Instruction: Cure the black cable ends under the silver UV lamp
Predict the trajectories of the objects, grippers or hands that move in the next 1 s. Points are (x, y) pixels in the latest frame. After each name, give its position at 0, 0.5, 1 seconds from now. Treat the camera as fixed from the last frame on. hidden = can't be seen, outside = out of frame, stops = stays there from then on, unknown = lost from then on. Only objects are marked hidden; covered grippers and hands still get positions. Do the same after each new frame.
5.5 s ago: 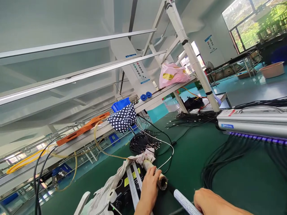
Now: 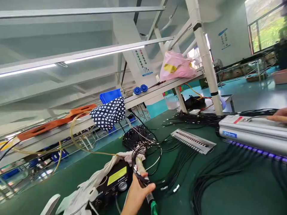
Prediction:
silver UV lamp: hidden (221, 122) (189, 136)

